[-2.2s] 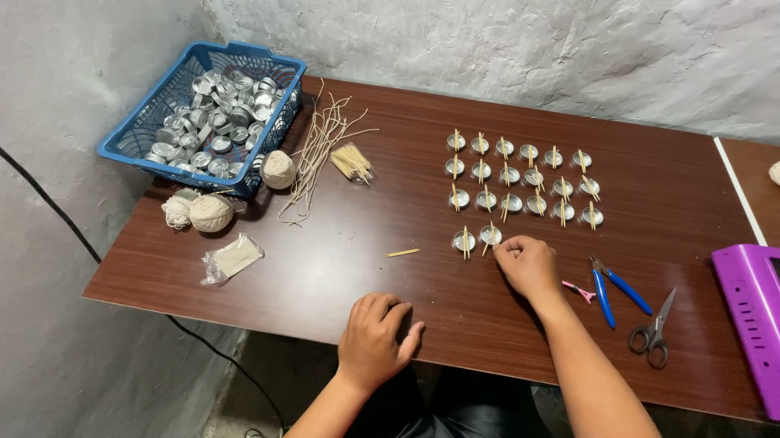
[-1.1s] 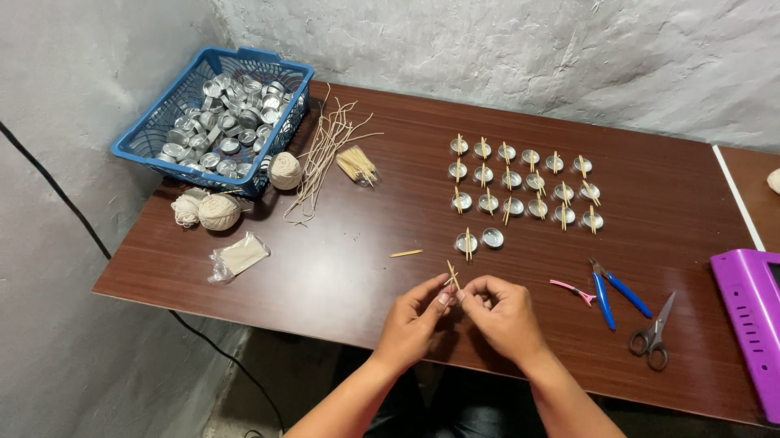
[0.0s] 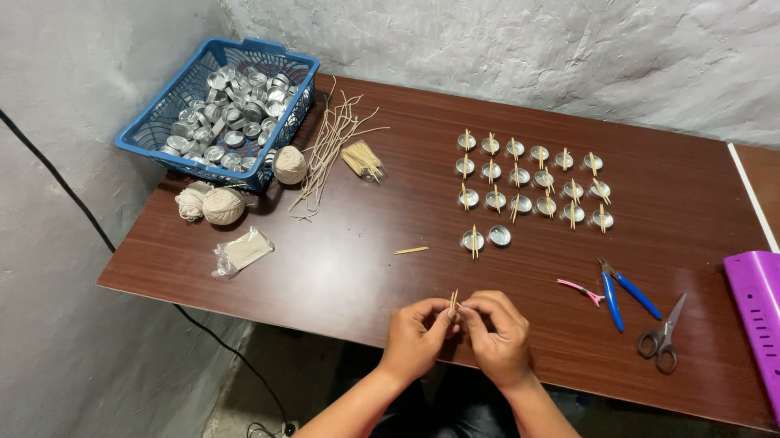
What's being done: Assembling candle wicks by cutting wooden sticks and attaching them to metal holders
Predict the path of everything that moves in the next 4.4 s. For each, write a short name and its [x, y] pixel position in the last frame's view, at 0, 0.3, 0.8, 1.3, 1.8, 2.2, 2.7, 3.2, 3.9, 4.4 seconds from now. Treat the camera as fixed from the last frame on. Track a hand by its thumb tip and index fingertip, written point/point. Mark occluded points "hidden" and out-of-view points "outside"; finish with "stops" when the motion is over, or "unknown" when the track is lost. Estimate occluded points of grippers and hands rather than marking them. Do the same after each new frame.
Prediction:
pair of thin wooden sticks: [453, 302] [442, 300] [471, 322] [468, 332] [462, 331] [469, 336] [473, 349] [435, 315] [400, 276] [394, 277]
left hand: [453, 310]/[461, 313] [444, 310]/[448, 310] [468, 327]/[473, 325] [466, 342]/[468, 348] [459, 341]/[463, 345] [460, 344]/[451, 318] [456, 357]/[454, 331] [424, 324]/[430, 303] [388, 279]/[390, 279] [388, 283]/[389, 268]
right hand: [465, 307]/[464, 307] [508, 332]/[504, 333] [474, 325]/[470, 317] [471, 333]/[469, 336] [464, 332]/[463, 332] [463, 340]/[458, 332] [463, 357]/[452, 350] [487, 360]/[484, 361] [602, 313]/[626, 283] [584, 308]/[593, 279]

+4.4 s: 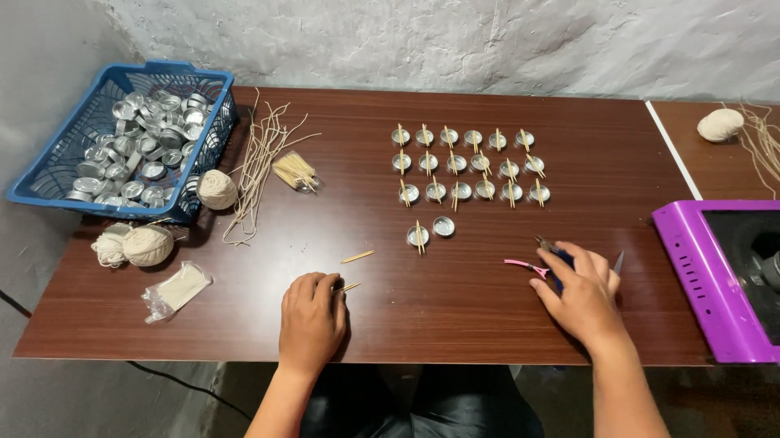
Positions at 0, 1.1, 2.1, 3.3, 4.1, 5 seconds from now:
pink hair clip: [529, 265] [418, 314] [414, 318] [416, 300] [410, 312] [419, 310]
left hand: [338, 295]/[337, 280] [416, 316]/[417, 313] [412, 322]/[397, 322] [415, 316]/[427, 308] [416, 319]/[414, 315] [414, 316]/[417, 313]
right hand: [534, 284]/[539, 254] [429, 313]/[421, 312] [424, 319]/[422, 329] [432, 309]/[429, 317] [422, 320]/[415, 310] [418, 318]/[418, 313]

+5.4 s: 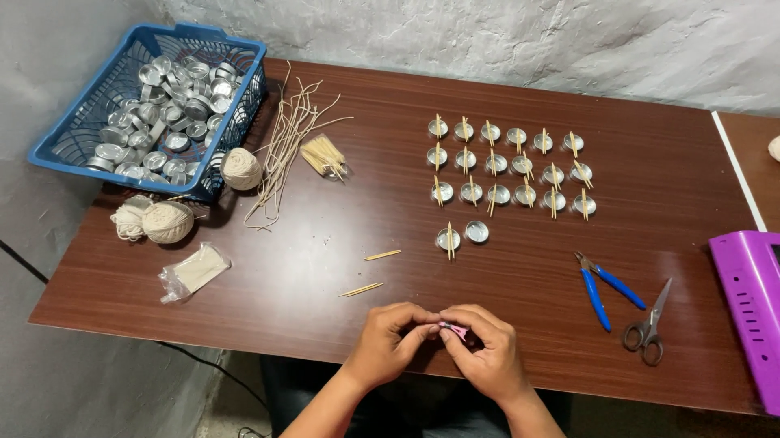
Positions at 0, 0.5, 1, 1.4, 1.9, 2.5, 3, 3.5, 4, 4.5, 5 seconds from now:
pink hair clip: [450, 327] [443, 325] [446, 324] [443, 322] [448, 323] [453, 323] [457, 328] [447, 325] [442, 321] [436, 321] [434, 317]
right hand: [443, 329]/[441, 318] [447, 329]/[445, 325] [448, 330]/[446, 326] [448, 326]/[439, 321] [450, 324]/[447, 324] [446, 324]/[443, 319] [450, 326]/[446, 322] [453, 323]/[447, 327] [454, 317]/[449, 319] [450, 319]/[448, 320] [446, 321]/[444, 319]

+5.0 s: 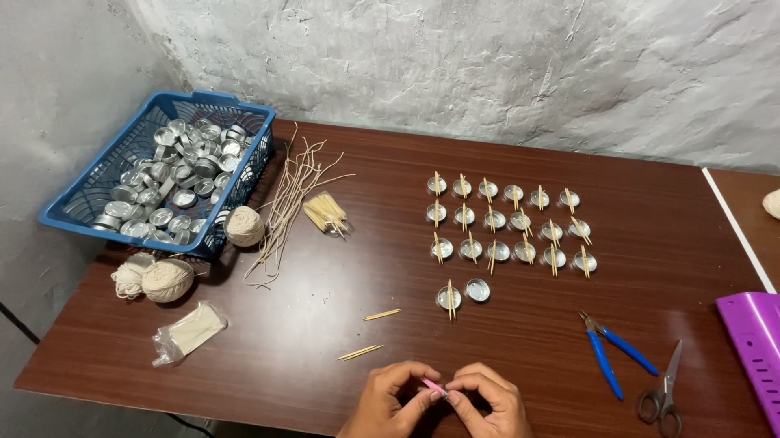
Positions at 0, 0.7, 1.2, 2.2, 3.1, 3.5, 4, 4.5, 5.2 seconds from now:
left hand: [440, 390]/[439, 380] [441, 395]/[441, 386] [440, 392]/[441, 390] [438, 391]/[437, 394] [441, 394]/[438, 395] [446, 400]/[437, 404] [443, 394]/[434, 408] [438, 390]/[432, 403] [442, 396]/[441, 399]

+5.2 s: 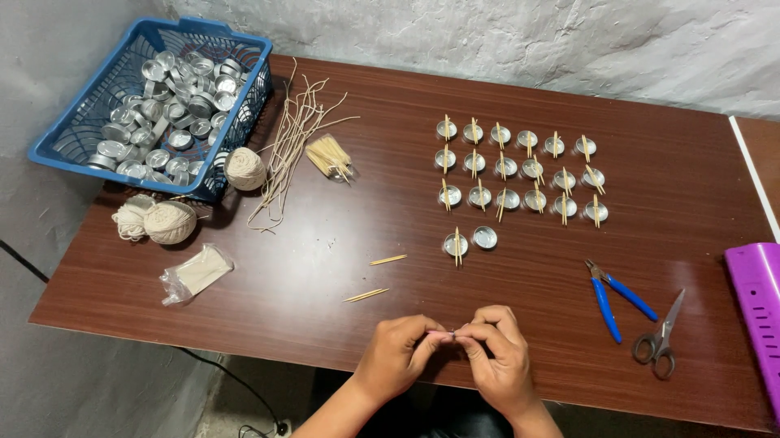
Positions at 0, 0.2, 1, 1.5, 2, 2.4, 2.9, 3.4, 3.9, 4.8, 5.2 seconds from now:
pink hair clip: [447, 335] [451, 333] [444, 319] [451, 326] [447, 314] [419, 317] [426, 334] [428, 324] [419, 313] [411, 313] [409, 310]
blue-handled cutting pliers: [612, 292] [612, 292] [612, 292] [612, 292] [612, 292] [612, 292] [612, 292] [612, 292] [601, 288] [474, 357] [460, 354]
left hand: [447, 334]/[445, 337] [446, 334]/[444, 337] [424, 320]/[428, 315] [434, 333]/[443, 311] [442, 328]/[456, 308] [422, 333]/[421, 333] [441, 344]/[427, 346] [435, 335]/[433, 345] [429, 324]/[425, 334] stops
right hand: [462, 335]/[458, 333] [463, 337]/[457, 336] [474, 329]/[473, 340] [487, 339]/[483, 345] [469, 373]/[466, 373] [475, 348]/[473, 356] [488, 337]/[484, 347] [495, 332]/[490, 339] [590, 298]/[605, 278] [482, 363]/[460, 357] [469, 358]/[449, 354]

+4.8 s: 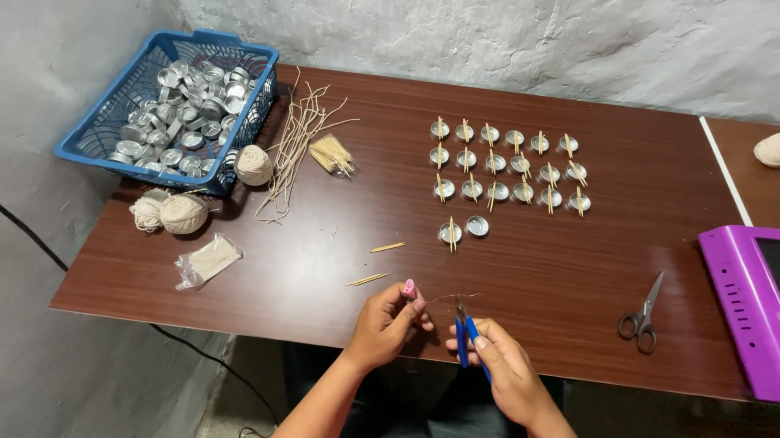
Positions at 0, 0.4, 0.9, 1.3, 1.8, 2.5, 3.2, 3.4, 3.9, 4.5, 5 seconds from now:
blue-handled cutting pliers: [469, 332] [455, 330] [454, 325] [459, 324] [464, 323] [489, 315] [484, 319] [479, 323] [460, 327] [449, 329] [447, 330]
right hand: [477, 337]/[456, 334] [464, 333]/[446, 332] [459, 333]/[450, 337] [463, 333]/[454, 335] [467, 331]/[461, 334] [501, 318]/[492, 332] [501, 320]/[478, 324] [493, 329]/[467, 319] [458, 335]/[446, 326] [445, 339]/[450, 349] [443, 337]/[450, 353]

